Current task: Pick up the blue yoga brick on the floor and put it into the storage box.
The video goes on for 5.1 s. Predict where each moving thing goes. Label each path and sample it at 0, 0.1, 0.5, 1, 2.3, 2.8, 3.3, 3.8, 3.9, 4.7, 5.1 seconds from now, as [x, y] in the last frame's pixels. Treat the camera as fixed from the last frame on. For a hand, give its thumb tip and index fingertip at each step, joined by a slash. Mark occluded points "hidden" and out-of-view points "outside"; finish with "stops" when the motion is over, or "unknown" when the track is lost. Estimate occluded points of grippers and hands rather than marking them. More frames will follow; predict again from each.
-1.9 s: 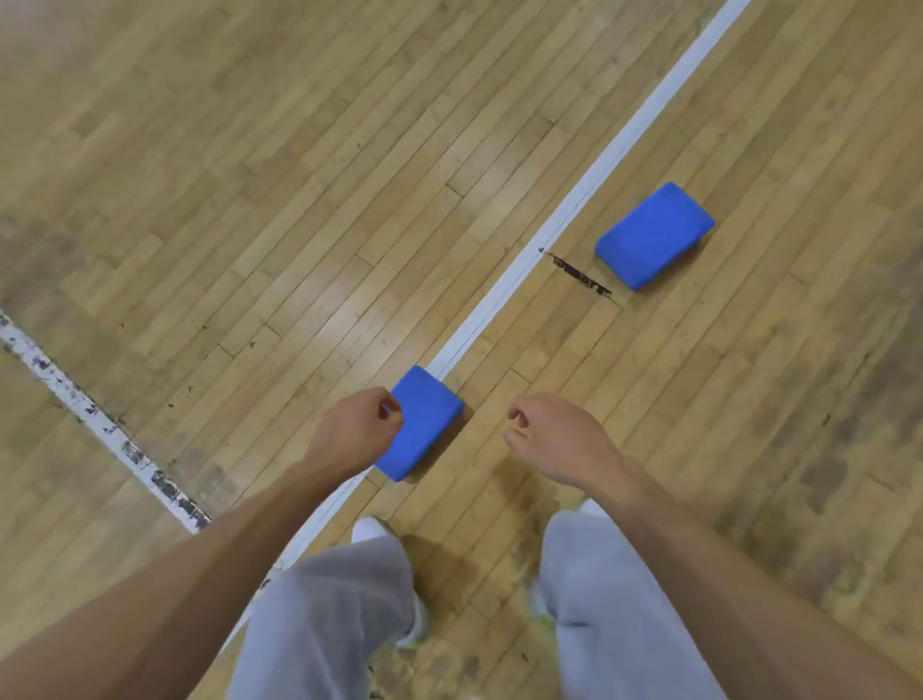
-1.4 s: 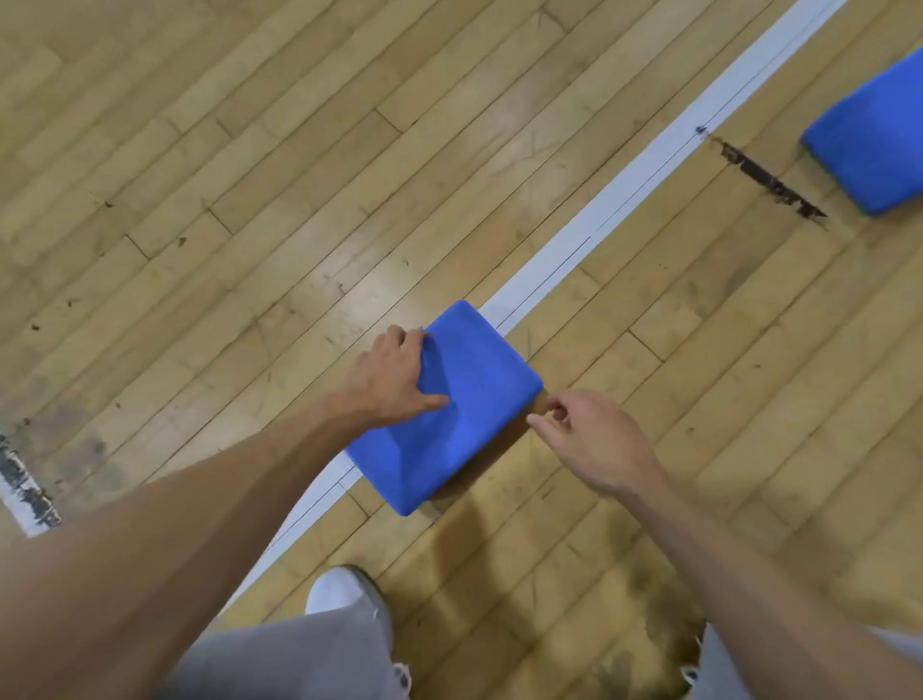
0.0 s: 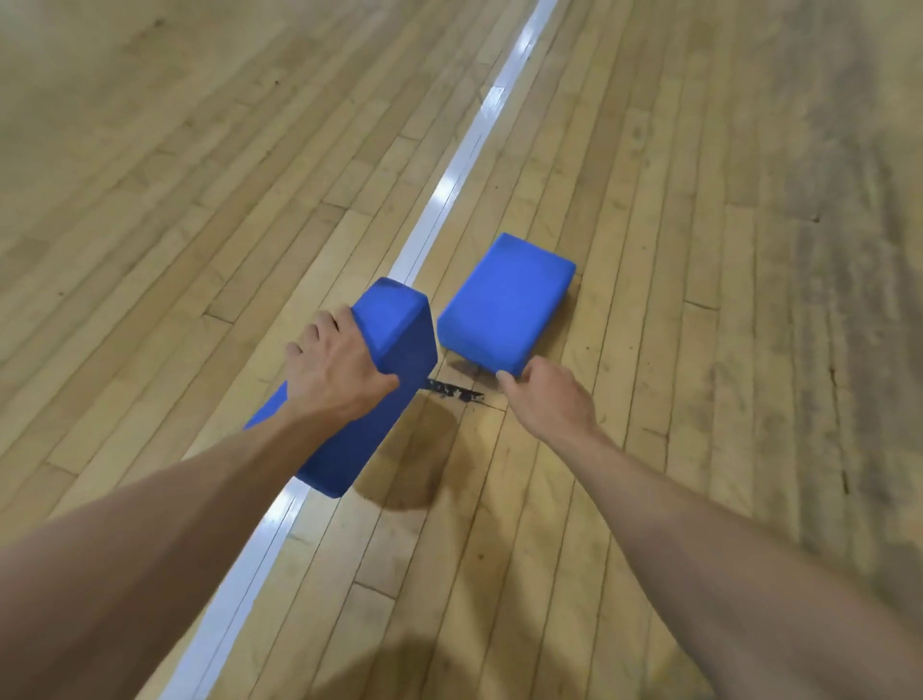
blue yoga brick: [353, 387] [360, 373] [355, 376] [323, 381] hidden hidden hidden hidden hidden hidden hidden
blue yoga brick: [506, 303] [506, 303] [515, 304] [520, 317] hidden hidden hidden hidden hidden hidden hidden
left hand: [393, 374]/[345, 321] [395, 365]/[353, 317] [387, 374]/[354, 326] [362, 380]/[331, 325] unknown
right hand: [502, 369]/[524, 379] [500, 356]/[526, 367] [485, 323]/[514, 357] [482, 381]/[542, 368] unknown

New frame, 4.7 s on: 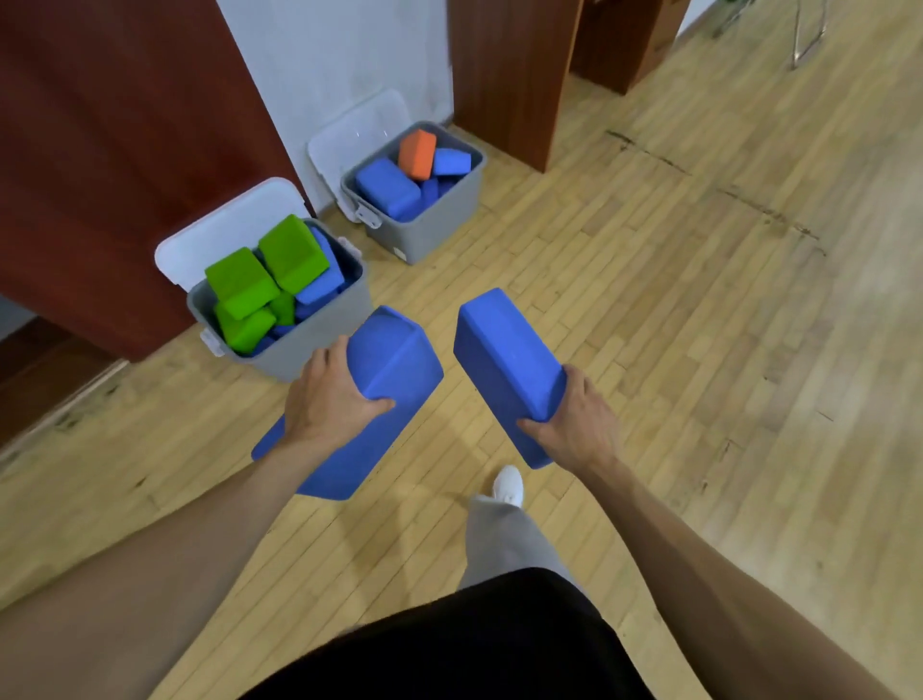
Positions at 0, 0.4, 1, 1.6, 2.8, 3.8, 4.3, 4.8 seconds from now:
blue yoga brick: [358, 404] [408, 233] [377, 124] [379, 79] [384, 175] stops
blue yoga brick: [509, 374] [523, 207] [453, 85] [427, 67] [400, 130] stops
left hand: [396, 399]/[347, 341] [439, 212]/[388, 176] [392, 94]/[349, 88] [387, 53]/[355, 60] [384, 169]/[361, 176] [357, 74]/[357, 83] [290, 168]/[291, 167] [230, 205]/[231, 206]
right hand: [523, 417]/[561, 368] [541, 228]/[565, 192] [468, 90]/[480, 68] [438, 61]/[443, 52] [403, 114]/[409, 120] [388, 60]/[387, 72] [343, 130]/[342, 141] [287, 173]/[285, 181]

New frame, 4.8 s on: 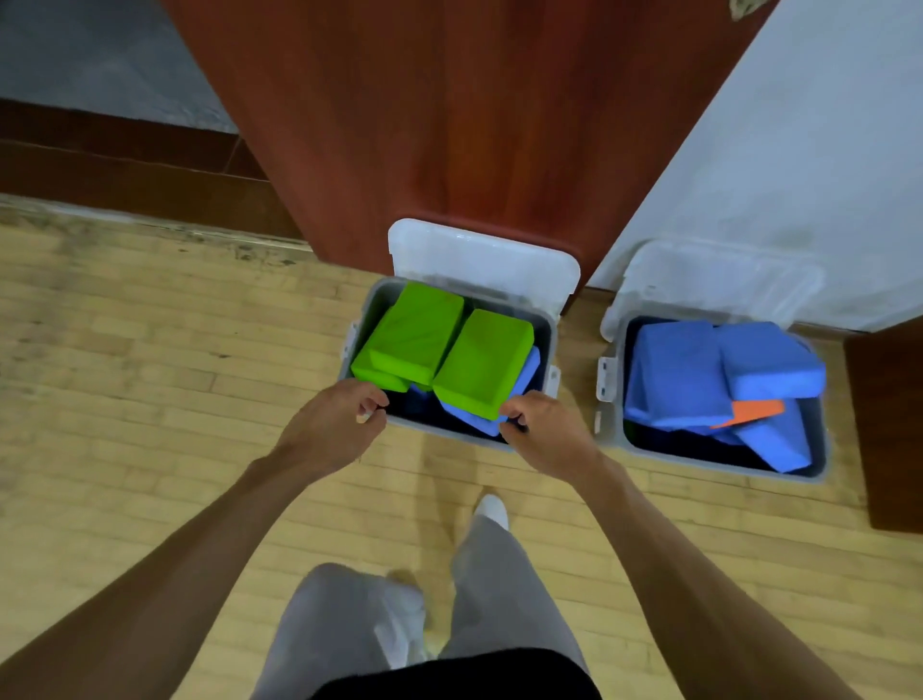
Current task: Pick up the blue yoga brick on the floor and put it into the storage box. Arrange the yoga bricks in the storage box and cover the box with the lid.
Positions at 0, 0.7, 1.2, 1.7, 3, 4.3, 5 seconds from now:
green yoga brick: [485, 362] [485, 362] [486, 367] [506, 377] [548, 326] [562, 313] [562, 313]
blue yoga brick: [502, 397] [502, 397] [502, 397] [486, 402] [540, 359] [559, 344] [559, 344]
green yoga brick: [417, 332] [417, 332] [417, 332] [417, 332] [417, 332] [417, 332] [434, 322]
left hand: [381, 411]/[387, 406] [429, 398]/[438, 393] [473, 372]/[474, 354] [488, 384]/[492, 362] [518, 341]/[533, 338] [462, 359]/[469, 363] [400, 342]/[398, 334]
right hand: [502, 420]/[499, 411] [479, 397]/[487, 391] [488, 381]/[513, 357] [521, 396]/[524, 379] [572, 361]/[578, 359] [481, 368]/[483, 364] [444, 345]/[439, 350]

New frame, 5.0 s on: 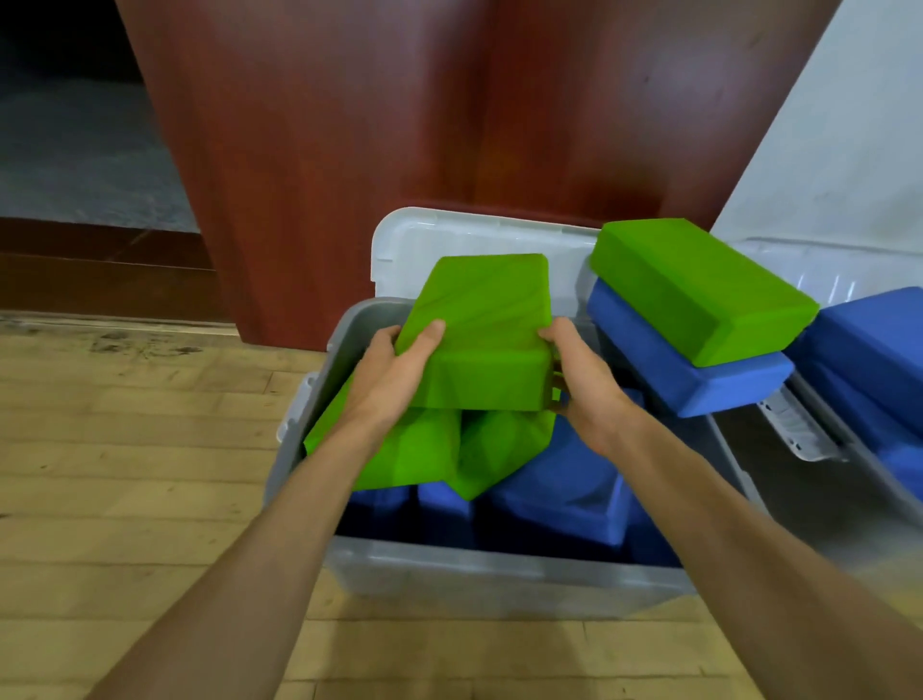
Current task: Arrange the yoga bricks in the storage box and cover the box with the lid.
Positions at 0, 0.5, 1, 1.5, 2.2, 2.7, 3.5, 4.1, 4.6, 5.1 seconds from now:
green yoga brick: [480, 329] [392, 368] [407, 361] [398, 361] [522, 328] [475, 318] [470, 313] [388, 251] [379, 260] [393, 253]
green yoga brick: [397, 445] [397, 445] [406, 482] [394, 485] [440, 422] [447, 417] [470, 403] [372, 348] [329, 339] [358, 328]
left hand: [441, 325]/[422, 334] [346, 376]/[335, 396] [358, 363]/[345, 377] [353, 370]/[337, 379] [431, 461]/[426, 398] [396, 434]/[391, 421] [426, 307]/[430, 310] [309, 264]/[322, 258] [286, 274]/[305, 277] [304, 271]/[283, 266]
right hand: [536, 329]/[524, 343] [431, 342]/[449, 347] [444, 371]/[461, 356] [428, 381]/[463, 363] [559, 323]/[555, 337] [539, 318]/[531, 334] [547, 275]/[501, 314] [430, 257]/[439, 266] [359, 284]/[422, 288] [349, 305]/[430, 297]

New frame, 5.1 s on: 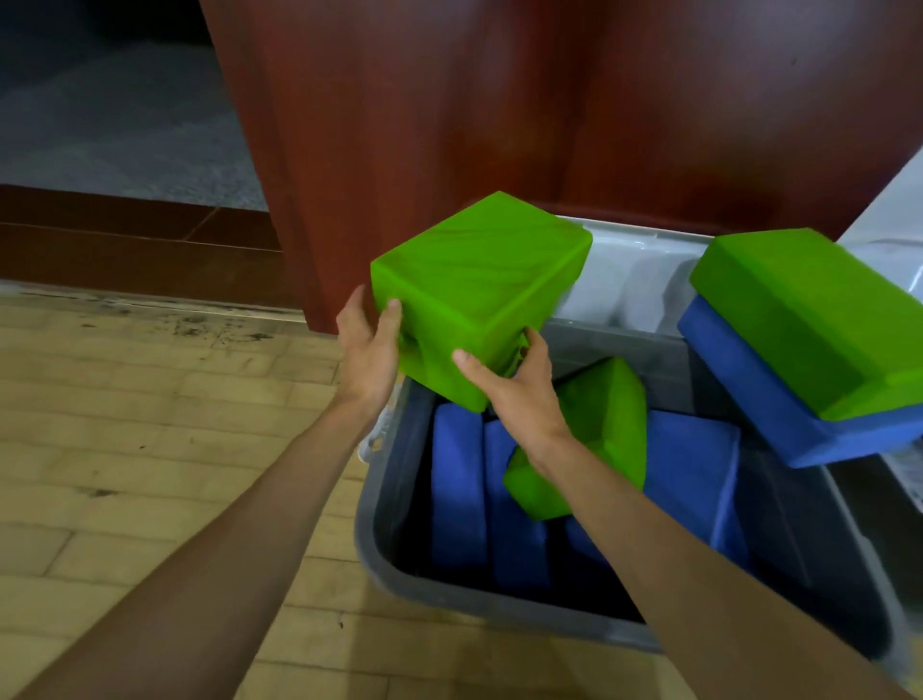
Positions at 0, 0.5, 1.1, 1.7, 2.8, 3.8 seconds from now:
green yoga brick: [450, 368] [519, 385] stops
green yoga brick: [591, 433] [608, 445] [615, 455] [623, 461] [699, 463] [699, 463]
blue yoga brick: [681, 476] [681, 476] [680, 493] [667, 467] [665, 436] [646, 424]
blue yoga brick: hidden [814, 602] [814, 602] [814, 602] [814, 602] [735, 525]
left hand: [392, 299]/[366, 287] [633, 506]/[611, 411] [633, 449]/[601, 374] [650, 432]/[572, 377] [704, 427]/[690, 414] [667, 484]/[671, 407]
right hand: [446, 349]/[519, 325] [639, 429]/[636, 422] [675, 593]/[626, 511] [660, 475]/[703, 421] [682, 409]/[681, 424] [700, 580]/[736, 531]

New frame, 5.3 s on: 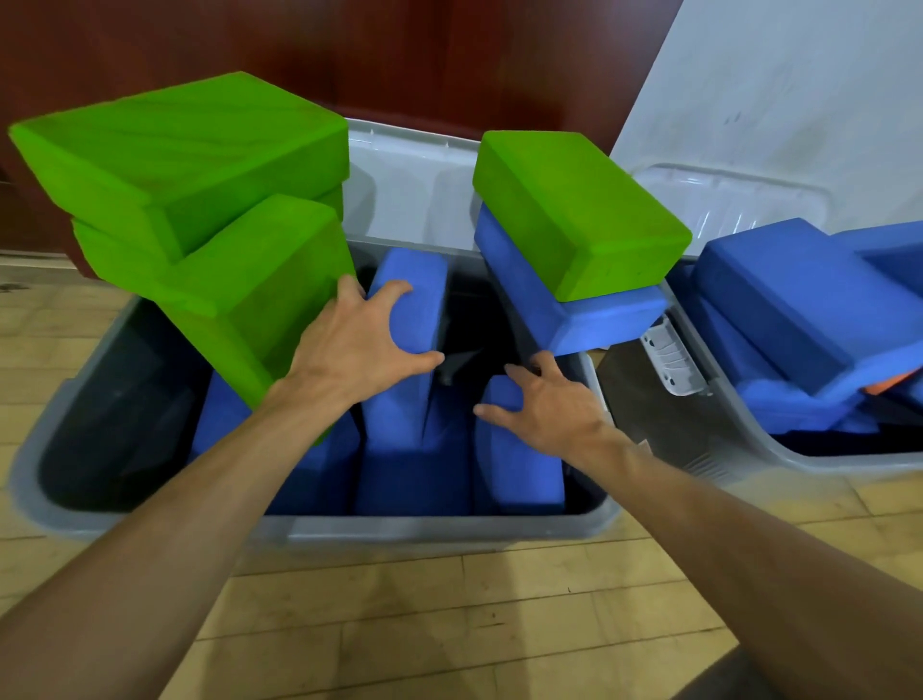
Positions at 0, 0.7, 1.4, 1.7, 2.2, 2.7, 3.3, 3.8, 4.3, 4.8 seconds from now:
green yoga brick: [267, 296] [267, 296] [267, 296] [267, 296] [267, 296] [319, 310] outside outside outside [38, 14]
blue yoga brick: [404, 343] [408, 340] [406, 352] [436, 303] [452, 340] [435, 341] [480, 154] outside outside outside
left hand: [443, 355]/[409, 284] [441, 316]/[394, 263] [443, 364]/[382, 329] [476, 331]/[422, 287] [368, 301]/[391, 271] [325, 339]/[270, 258] [289, 102]/[158, 2] outside [41, 9]/[24, 147] outside/[16, 103]
right hand: [470, 402]/[507, 367] [492, 423]/[503, 367] [429, 333]/[432, 328] [463, 305]/[462, 281] [443, 324]/[480, 305] [410, 340]/[468, 306] [445, 160]/[528, 129] outside outside outside/[296, 24]

